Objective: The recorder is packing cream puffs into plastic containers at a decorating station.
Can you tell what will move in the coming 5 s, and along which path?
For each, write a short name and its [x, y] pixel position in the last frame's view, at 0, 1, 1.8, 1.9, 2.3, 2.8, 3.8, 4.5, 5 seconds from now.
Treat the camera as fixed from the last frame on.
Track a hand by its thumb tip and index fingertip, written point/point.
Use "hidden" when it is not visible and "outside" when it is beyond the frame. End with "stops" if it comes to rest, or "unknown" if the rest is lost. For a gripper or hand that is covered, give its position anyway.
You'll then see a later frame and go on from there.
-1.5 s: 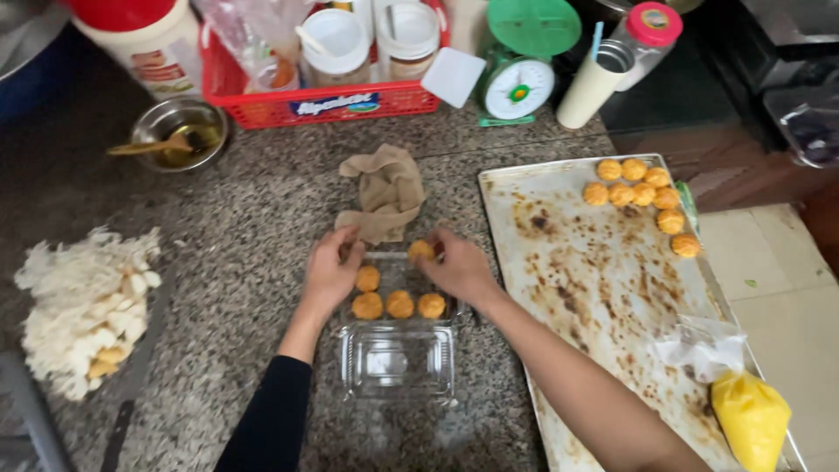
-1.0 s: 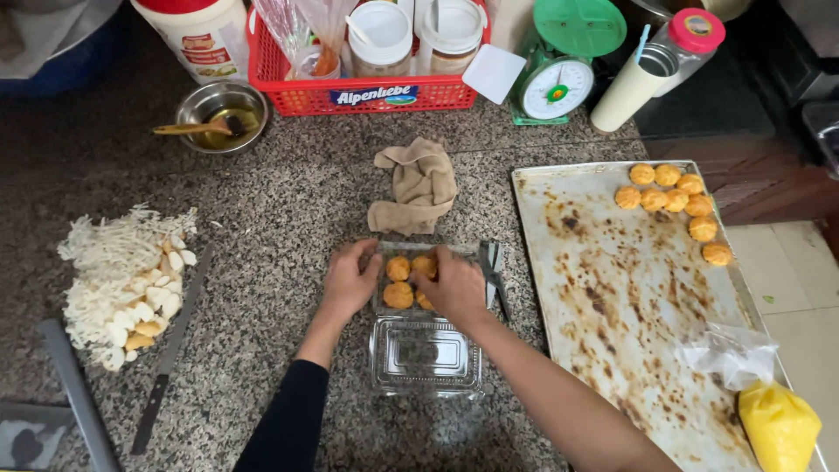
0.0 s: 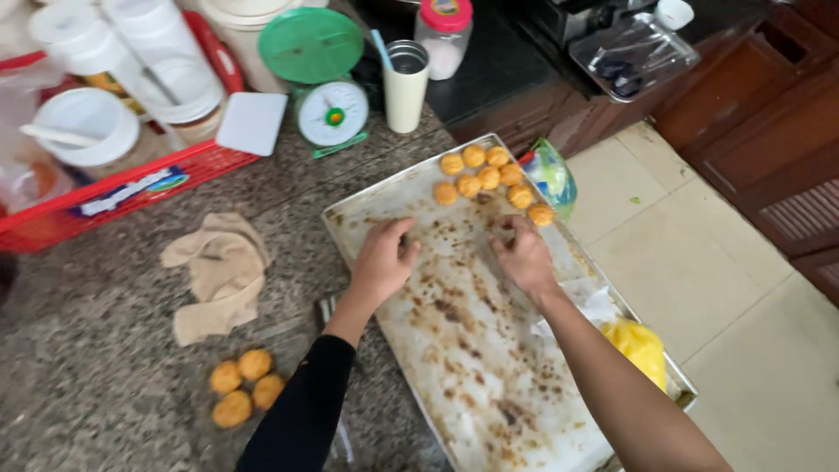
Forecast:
black stapler: [325, 312] [325, 312] [325, 312] [325, 312] [325, 312] [325, 312] [338, 336] [353, 315] [329, 349]
golden cream puff: [446, 193] [426, 221] [320, 302] [303, 312] [263, 340] [269, 342] [279, 358] stops
golden cream puff: [468, 186] [460, 218] [344, 299] [329, 308] [296, 327] [306, 326] [302, 348] stops
left hand: [415, 243]/[411, 220] [426, 231]/[420, 206] [321, 328]/[310, 292] [300, 339]/[291, 305] [250, 377]/[241, 337] [255, 377]/[245, 338] [241, 399]/[230, 377] [251, 446]/[248, 430] [314, 425]/[298, 398]
right hand: [493, 240]/[505, 223] [453, 227]/[464, 195] [338, 323]/[330, 288] [318, 335]/[310, 300] [277, 359]/[274, 324] [291, 353]/[279, 320] [317, 342]/[316, 326] [355, 357]/[357, 340] [337, 429]/[334, 393]

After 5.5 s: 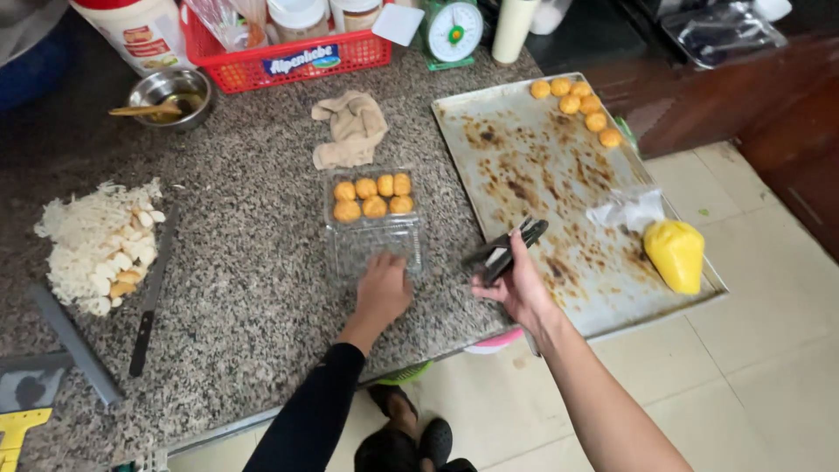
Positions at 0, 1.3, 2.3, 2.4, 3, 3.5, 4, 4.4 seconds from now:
clear plastic clamshell container: [374, 226] [347, 281] [425, 318] [425, 320] [425, 321] [426, 319] [403, 295] [394, 290]
black stapler: [509, 250] [490, 328] [477, 369] [476, 368] [465, 358] [459, 353] [482, 352] [497, 304]
left hand: [407, 281]/[407, 260] [355, 284]/[339, 245] [429, 331]/[439, 296] [430, 331]/[439, 296] [429, 330]/[438, 297] [428, 331]/[437, 297] [417, 300]/[410, 266] [411, 312]/[397, 276]
right hand: [515, 232]/[488, 257] [496, 311]/[467, 336] [484, 352]/[478, 392] [483, 352]/[479, 392] [470, 351]/[477, 388] [466, 352]/[475, 384] [471, 356]/[471, 375] [485, 305]/[473, 293]

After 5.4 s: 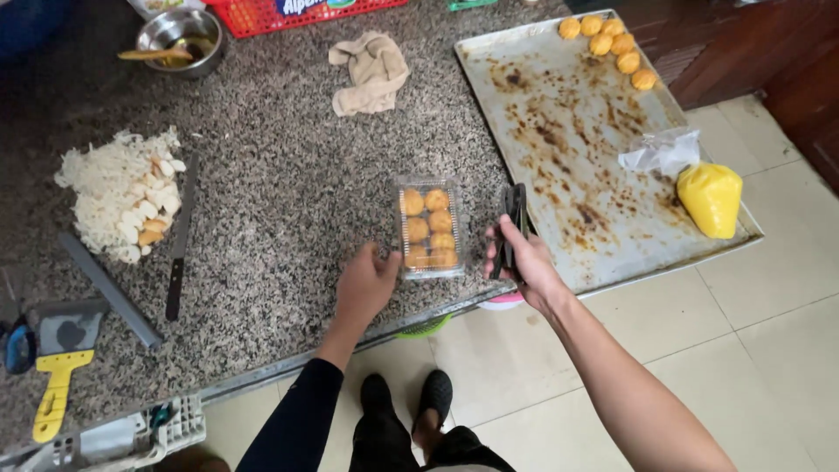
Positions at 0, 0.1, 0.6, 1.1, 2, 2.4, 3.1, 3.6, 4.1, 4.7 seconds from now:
clear plastic clamshell container: [429, 227] [429, 227] [444, 224] [446, 225] [443, 224] [444, 222] [419, 239] [422, 248] [424, 257] [423, 261]
black stapler: [511, 229] [506, 232] [515, 273] [501, 296] [485, 288] [530, 273] [565, 222] [548, 253] [516, 276] [502, 281]
golden cream puff: [440, 220] [440, 220] [452, 212] [452, 213] [450, 212] [458, 215] hidden hidden hidden hidden
golden cream puff: [442, 241] [443, 241] [466, 229] [467, 229] [465, 228] [461, 235] hidden hidden hidden hidden
golden cream puff: [443, 258] [444, 258] [476, 244] [479, 242] [477, 240] [464, 252] hidden hidden hidden hidden
left hand: [396, 253]/[380, 249] [406, 262]/[400, 274] [455, 273]/[457, 282] [466, 276]/[468, 284] [460, 275]/[461, 284] [433, 269]/[428, 277] [463, 238]/[456, 201] [471, 216]/[458, 221] [476, 250]/[473, 251] [474, 267]/[476, 270]
right hand: [503, 220]/[492, 236] [503, 219]/[486, 239] [531, 249]/[507, 286] [511, 280]/[506, 317] [494, 279]/[502, 321] [509, 278]/[510, 285] [534, 226]/[518, 237] [557, 242]/[522, 273] [521, 275]/[520, 315] [506, 282]/[515, 311]

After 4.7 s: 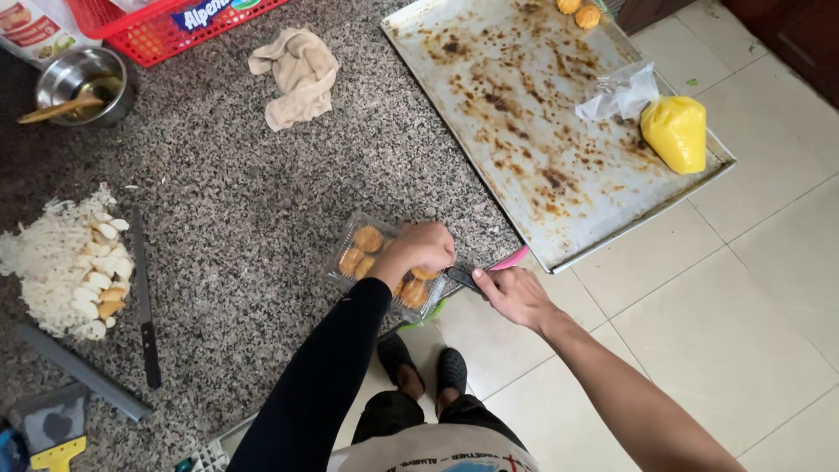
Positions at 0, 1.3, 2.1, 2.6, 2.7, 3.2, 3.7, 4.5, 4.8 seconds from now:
clear plastic clamshell container: [391, 267] [299, 251] [177, 358] outside hidden hidden hidden hidden hidden
black stapler: [467, 281] [399, 199] [399, 192] stops
golden cream puff: hidden [323, 243] [197, 304] outside outside hidden hidden hidden hidden
golden cream puff: hidden [320, 267] [226, 323] outside outside hidden hidden hidden hidden
golden cream puff: hidden [316, 286] [252, 339] outside outside hidden hidden hidden hidden
left hand: [443, 262]/[447, 263] [291, 240]/[273, 256] [183, 371]/[145, 353] outside outside unknown
right hand: [477, 273]/[493, 297] [391, 219]/[409, 187] [215, 310]/[213, 270] outside outside unknown

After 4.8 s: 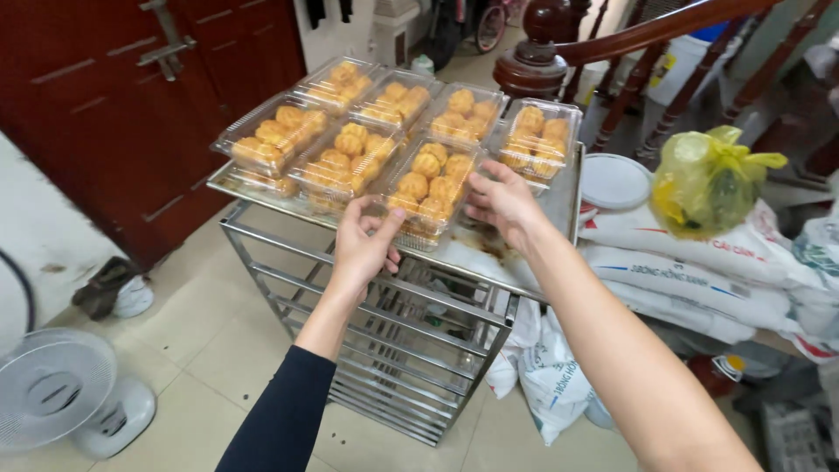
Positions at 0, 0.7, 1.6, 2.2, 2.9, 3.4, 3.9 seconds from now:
left hand: [400, 212]/[382, 200] [415, 221]/[418, 234] outside unknown
right hand: [474, 177]/[481, 162] [551, 180]/[536, 201] unknown

